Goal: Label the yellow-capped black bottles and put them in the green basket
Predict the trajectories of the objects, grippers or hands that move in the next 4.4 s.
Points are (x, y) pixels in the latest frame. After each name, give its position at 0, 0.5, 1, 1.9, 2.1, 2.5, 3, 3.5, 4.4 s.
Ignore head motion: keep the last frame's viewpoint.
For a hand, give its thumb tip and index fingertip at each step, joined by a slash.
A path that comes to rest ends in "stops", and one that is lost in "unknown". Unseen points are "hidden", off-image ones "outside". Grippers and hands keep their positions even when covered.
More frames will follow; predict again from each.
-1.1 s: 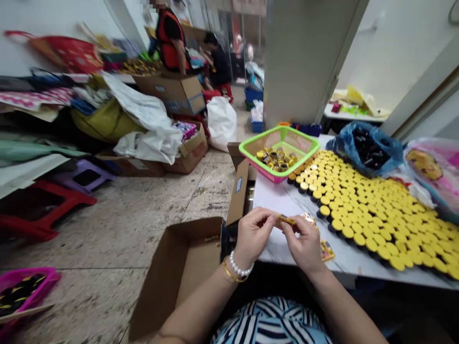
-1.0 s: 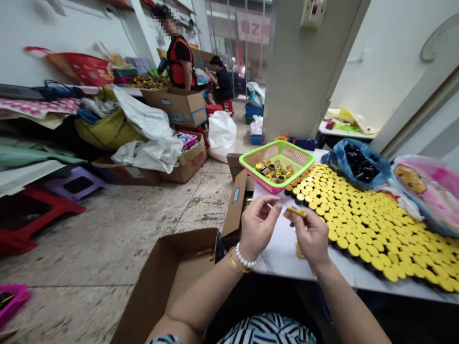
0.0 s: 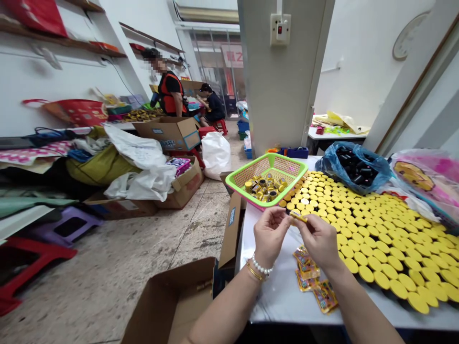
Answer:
yellow-capped black bottle: hidden hidden hidden hidden hidden hidden (319, 237) (307, 219) (303, 219)
left hand: (293, 218)/(287, 214) (291, 215)/(286, 216) (293, 218)/(292, 219) (292, 219)/(290, 218) (290, 218)/(288, 216) (296, 219)/(294, 221) (291, 219)/(292, 218) (292, 219)/(292, 216) (285, 213)/(287, 213)
right hand: (297, 221)/(302, 231) (298, 220)/(302, 231) (295, 222)/(300, 232) (294, 222)/(295, 230) (290, 222)/(291, 229) (321, 229)/(324, 228) (319, 242)/(317, 238) (312, 220)/(312, 212) (302, 223)/(309, 214)

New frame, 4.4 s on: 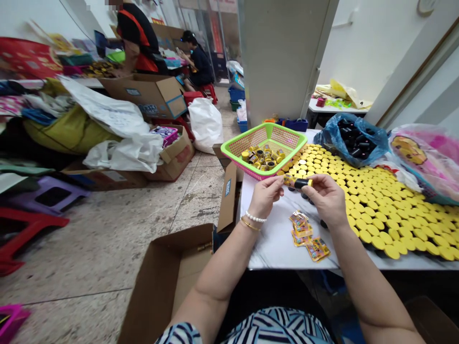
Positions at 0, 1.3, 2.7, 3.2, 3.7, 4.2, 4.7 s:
yellow printed sleeve label: (288, 181) (270, 180) (277, 197) (270, 197) hidden hidden hidden
yellow-capped black bottle: (303, 183) (275, 182) (279, 198) (271, 197) hidden hidden hidden
left hand: (285, 178)/(286, 179) (276, 186)/(276, 176) (274, 186)/(276, 200) (268, 183)/(272, 200) (271, 186)/(276, 192) (287, 203)/(286, 204) (298, 214)/(297, 215)
right hand: (302, 187)/(308, 179) (283, 192)/(282, 178) (281, 196)/(282, 192) (269, 206)/(267, 195) (286, 159)/(288, 154) (304, 191)/(307, 186) (306, 193)/(308, 187)

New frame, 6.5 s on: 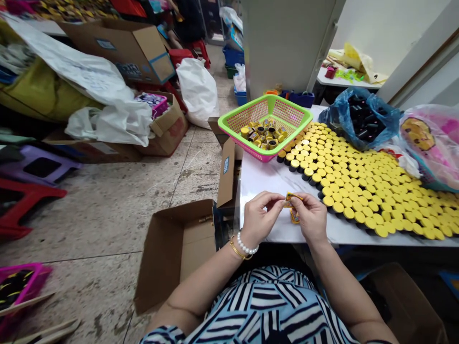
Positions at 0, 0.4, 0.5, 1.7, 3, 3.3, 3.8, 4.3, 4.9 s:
yellow printed sleeve label: (291, 199) (289, 195) (289, 193) (285, 198) (276, 203) (275, 204) (270, 197) (268, 198) (270, 202)
yellow-capped black bottle: hidden hidden hidden (314, 179) (314, 179) (314, 179) (314, 180) (299, 192) (286, 206)
left hand: (286, 200)/(287, 199) (279, 196)/(282, 194) (277, 195)/(279, 194) (277, 204)/(277, 198) (269, 208)/(270, 206) (267, 206)/(266, 206) (266, 197)/(262, 199) (262, 196)/(260, 198) (267, 200)/(264, 204)
right hand: (292, 198)/(291, 196) (291, 194)/(289, 192) (288, 194)/(292, 182) (282, 199)/(293, 185) (274, 203)/(283, 192) (277, 204)/(279, 192) (315, 181)/(315, 177) (303, 186)/(294, 184) (275, 204)/(274, 209)

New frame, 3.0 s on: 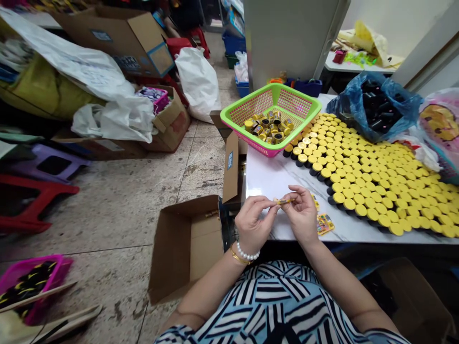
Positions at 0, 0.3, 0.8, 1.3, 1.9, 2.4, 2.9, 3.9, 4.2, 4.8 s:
yellow printed sleeve label: (284, 202) (282, 203) (277, 194) (275, 196) (277, 200) (274, 198) (272, 198) (267, 202) (265, 208) (264, 198)
yellow-capped black bottle: (324, 175) (324, 175) (323, 175) (309, 189) (294, 205) (292, 206) (289, 199) (275, 219) (279, 222) (291, 216)
left hand: (276, 207)/(277, 205) (274, 205)/(273, 205) (273, 195)/(269, 197) (269, 194)/(266, 195) (274, 198)/(271, 202) (278, 202)/(274, 202) (270, 197)/(268, 195) (268, 209)/(268, 207) (265, 209)/(265, 209) (262, 200)/(264, 199)
right hand: (282, 201)/(290, 189) (284, 202)/(287, 189) (323, 176)/(324, 172) (312, 183)/(302, 181) (282, 202)/(281, 207) (282, 200)/(279, 200) (289, 202)/(290, 192) (269, 207)/(269, 215) (267, 215)/(268, 220) (291, 217)/(287, 204)

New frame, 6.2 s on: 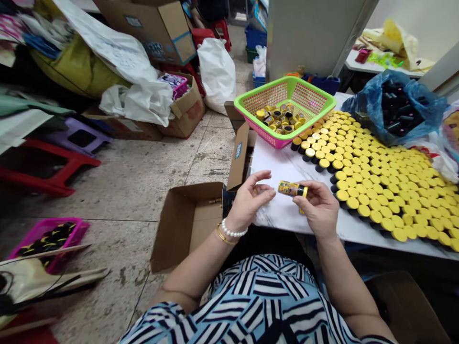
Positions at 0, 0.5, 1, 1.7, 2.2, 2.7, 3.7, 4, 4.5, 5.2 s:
left hand: (277, 192)/(274, 175) (293, 197)/(293, 186) (297, 196)/(298, 187) (296, 183)/(295, 178) (295, 179)/(293, 189) (295, 178)/(289, 190) (296, 187)/(294, 187) (292, 181)/(290, 193) (290, 177)/(289, 195) (293, 183)/(291, 188)
right hand: (291, 197)/(299, 184) (295, 201)/(297, 189) (294, 201)/(298, 188) (298, 193)/(301, 179) (297, 195)/(300, 185) (288, 199)/(291, 190) (293, 193)/(296, 183) (294, 196)/(293, 187) (286, 197)/(292, 181) (313, 135)/(320, 137)

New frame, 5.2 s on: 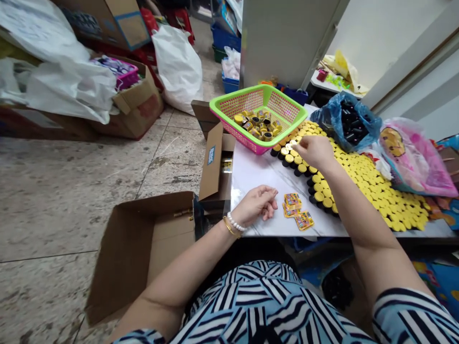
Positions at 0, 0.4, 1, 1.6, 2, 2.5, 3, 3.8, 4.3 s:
yellow printed sleeve label: (291, 201) (296, 199) (269, 199) (270, 200) (266, 196) (277, 196) (271, 197) (262, 196) (269, 192)
yellow-capped black bottle: (301, 170) (301, 169) (289, 184) (292, 207) (298, 205) (289, 204) (282, 207) (279, 197) (284, 192)
left hand: (280, 189)/(277, 193) (295, 199)/(295, 196) (266, 202)/(262, 194) (266, 195)/(263, 197) (262, 191)/(262, 191) (268, 197)/(267, 195) (271, 197)/(267, 198) (260, 193)/(258, 196) (265, 189)/(265, 191)
right hand: (292, 142)/(298, 144) (296, 166)/(301, 157) (290, 182)/(286, 176) (288, 193)/(286, 201) (287, 197)/(285, 200) (276, 195)/(279, 206) (272, 198)/(274, 208) (278, 199)/(274, 190) (286, 198)/(287, 186)

